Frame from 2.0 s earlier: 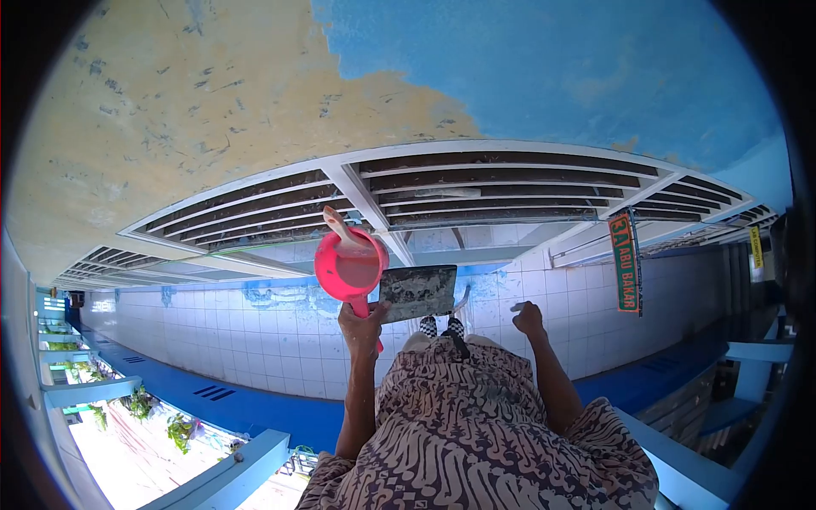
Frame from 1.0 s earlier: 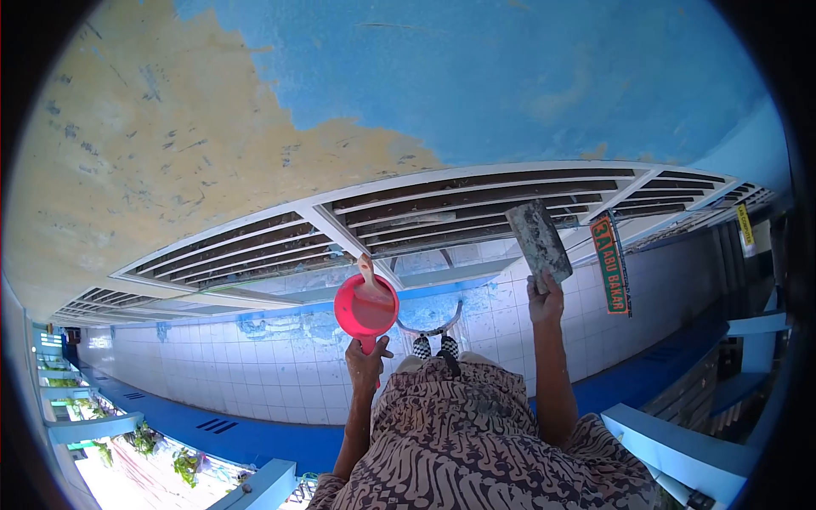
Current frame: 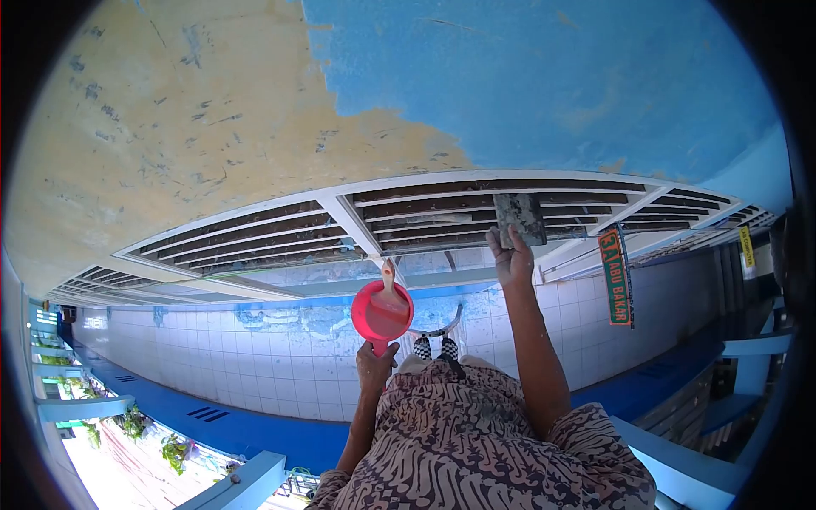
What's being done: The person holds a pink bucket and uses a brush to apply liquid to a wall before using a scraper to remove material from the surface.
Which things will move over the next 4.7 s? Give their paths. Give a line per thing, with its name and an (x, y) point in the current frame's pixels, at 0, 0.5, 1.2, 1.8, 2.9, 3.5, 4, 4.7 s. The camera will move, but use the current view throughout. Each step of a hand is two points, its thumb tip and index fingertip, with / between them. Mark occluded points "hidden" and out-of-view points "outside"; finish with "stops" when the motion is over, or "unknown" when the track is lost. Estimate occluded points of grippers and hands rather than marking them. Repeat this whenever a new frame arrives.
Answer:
pink handled bucket with brush: (383, 312) (383, 315) (378, 321) (371, 323) (408, 285) (407, 289) (405, 289) (421, 293)
wide rectangular scraper plate: (520, 218) (497, 210) (501, 204) stops
putty knife with handle: (444, 219) (444, 219) (444, 219) (425, 237) (431, 302) (428, 306) (433, 307) (442, 313)
left hand: (396, 345)/(388, 348) (396, 348)/(388, 350) (392, 353)/(385, 356) (387, 354)/(379, 356) (434, 335)/(410, 314) (429, 338)/(405, 316) (431, 336)/(405, 318) (432, 342)/(408, 326)
right hand: (511, 228)/(512, 222) (527, 204)/(530, 202) (507, 214)/(505, 215) (426, 237)/(421, 215) (432, 301)/(433, 296) (422, 283)/(424, 276) (448, 286)/(445, 286) (508, 317)/(509, 314)

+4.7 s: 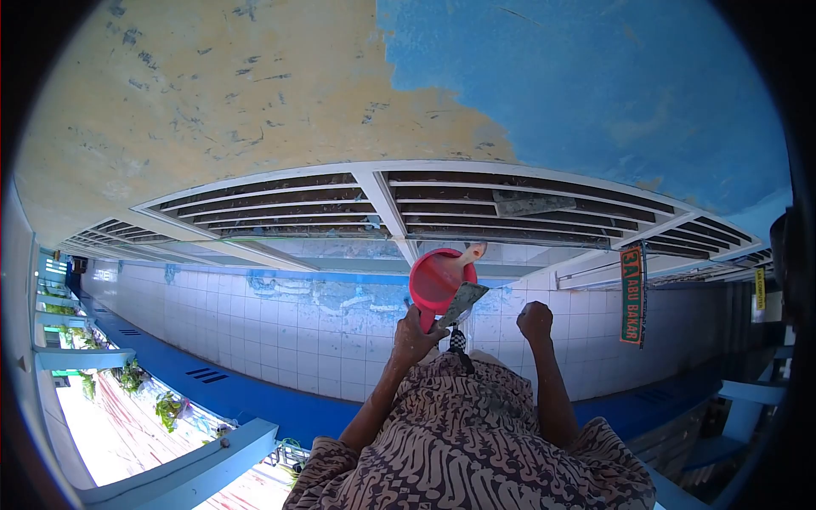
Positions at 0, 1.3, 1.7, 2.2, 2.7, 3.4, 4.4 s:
pink handled bucket with brush: (442, 280) (414, 272) (435, 274) (471, 266) (467, 278) (432, 245) (344, 125)
putty knife with handle: (460, 303) (431, 292) (454, 294) (489, 295) (581, 291) (603, 288) (674, 152)
left hand: (447, 332)/(425, 312) (428, 323)/(407, 303) (451, 326)/(430, 307) (485, 326)/(462, 302) (431, 304)/(425, 284) (356, 216)/(363, 184) (268, 44)/(243, 55)
right hand: (523, 318)/(524, 315) (519, 329)/(525, 328) (477, 315)/(474, 306) (489, 304)/(492, 298) (581, 289)/(600, 273) (601, 278)/(616, 254) (664, 148)/(687, 116)

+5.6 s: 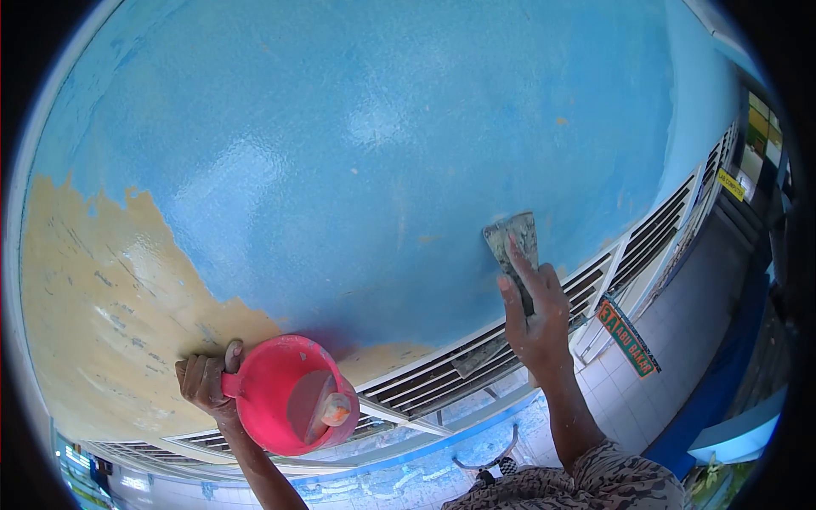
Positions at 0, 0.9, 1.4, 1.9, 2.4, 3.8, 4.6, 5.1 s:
putty knife with handle: (519, 265) (518, 256) (518, 254) (524, 246) (516, 221) (472, 259) (441, 240) (484, 263)
right hand: (503, 279)/(512, 234) (502, 277)/(511, 233) (504, 271)/(511, 229) (508, 259)/(514, 222) (502, 248)/(507, 206) (455, 287)/(456, 239) (427, 273)/(426, 220) (464, 276)/(470, 235)

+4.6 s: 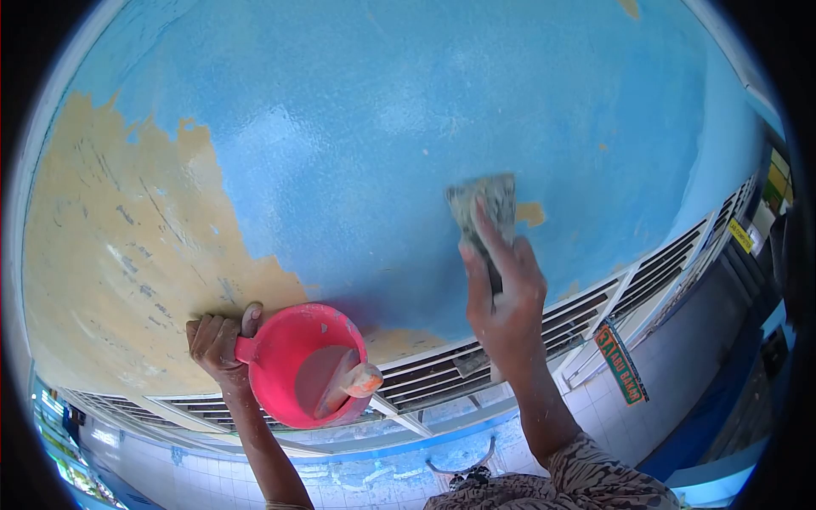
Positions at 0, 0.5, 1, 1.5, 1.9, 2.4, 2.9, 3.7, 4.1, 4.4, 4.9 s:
putty knife with handle: (488, 233) (518, 262) (530, 245) (542, 231) (550, 227) (558, 226) (564, 221) (566, 237) (574, 210) (576, 225) (576, 228)
right hand: (468, 263)/(479, 212) (498, 272)/(510, 234) (511, 263)/(523, 228) (525, 249)/(536, 216) (534, 245)/(544, 213) (542, 238)/(551, 208) (549, 234)/(559, 198) (554, 241)/(566, 203) (558, 229)/(572, 190) (565, 233)/(574, 199) (561, 237)/(576, 197)

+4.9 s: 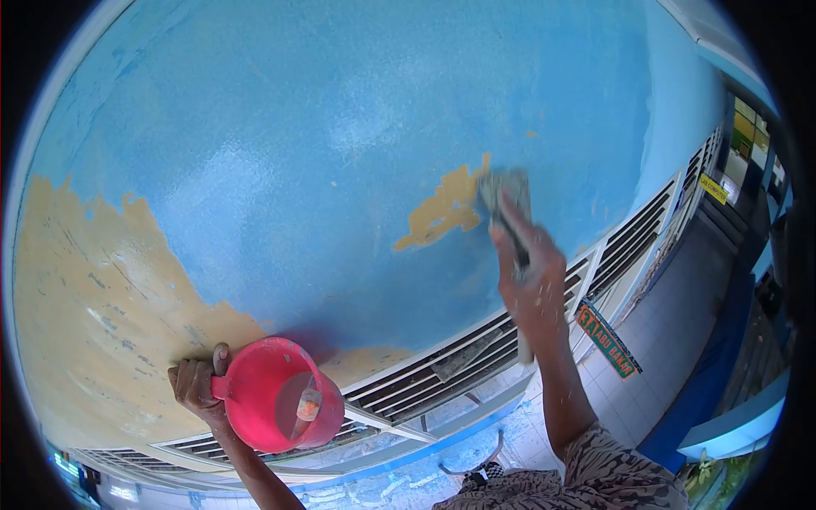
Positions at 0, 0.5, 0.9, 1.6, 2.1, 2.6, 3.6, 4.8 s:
putty knife with handle: (511, 223) (495, 227) (472, 193) (452, 207) (427, 183) (432, 252) (383, 188) (372, 211)
right hand: (498, 235)/(505, 193) (481, 232)/(483, 191) (455, 207)/(455, 160) (442, 230)/(435, 180) (420, 216)/(411, 162) (421, 259)/(410, 210) (379, 223)/(362, 168) (367, 244)/(349, 187)

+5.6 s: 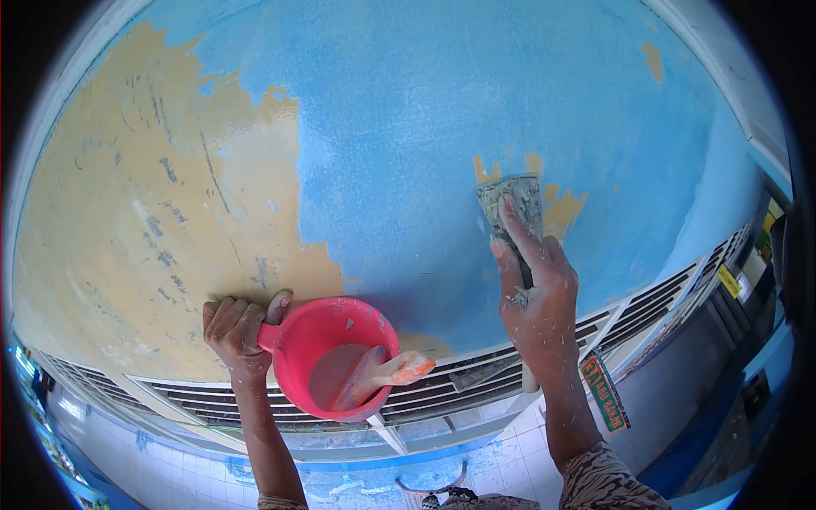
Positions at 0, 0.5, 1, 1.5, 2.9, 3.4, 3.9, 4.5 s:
putty knife with handle: (515, 231) (516, 193) (527, 249) (534, 264) (601, 220) (607, 350) (604, 383) (638, 342)
right hand: (496, 243)/(503, 195) (501, 224)/(508, 178) (513, 266)/(519, 224) (517, 278)/(528, 235) (582, 229)/(600, 196) (602, 354)/(610, 331) (595, 411)/(612, 388) (584, 355)/(602, 333)

